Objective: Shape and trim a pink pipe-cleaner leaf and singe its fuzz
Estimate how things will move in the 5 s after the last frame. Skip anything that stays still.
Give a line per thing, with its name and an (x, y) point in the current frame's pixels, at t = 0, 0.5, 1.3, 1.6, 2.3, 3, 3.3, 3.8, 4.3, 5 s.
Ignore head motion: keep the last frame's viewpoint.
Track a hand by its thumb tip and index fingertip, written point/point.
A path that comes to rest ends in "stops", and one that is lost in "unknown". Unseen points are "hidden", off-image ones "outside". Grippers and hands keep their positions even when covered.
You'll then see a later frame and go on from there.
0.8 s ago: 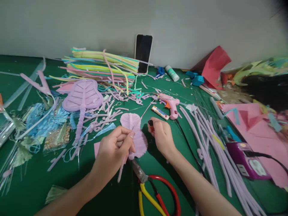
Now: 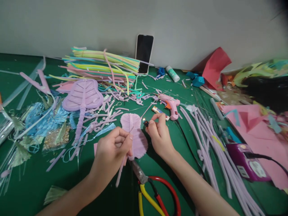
pink pipe cleaner with thin singed end: (130, 134) (130, 135) (131, 134) (132, 134) (135, 136) stops
small lighter with black top: (147, 125) (146, 125) (145, 125) (144, 127) (147, 122) (152, 120) (154, 118) (157, 116) stops
left hand: (133, 135)/(129, 144) (133, 135)/(129, 146) (134, 134)/(130, 146) (135, 133)/(131, 145) (136, 136)/(135, 147) (137, 138)/(133, 151) (137, 139)/(133, 152) (138, 139)/(133, 153) (138, 141)/(132, 155) (137, 139)/(132, 152)
right hand: (149, 121)/(151, 122) (148, 122)/(152, 122) (147, 122)/(151, 123) (145, 125)/(149, 124) (149, 120)/(154, 121) (154, 117)/(158, 118) (156, 116)/(160, 117) (161, 114)/(164, 115) stops

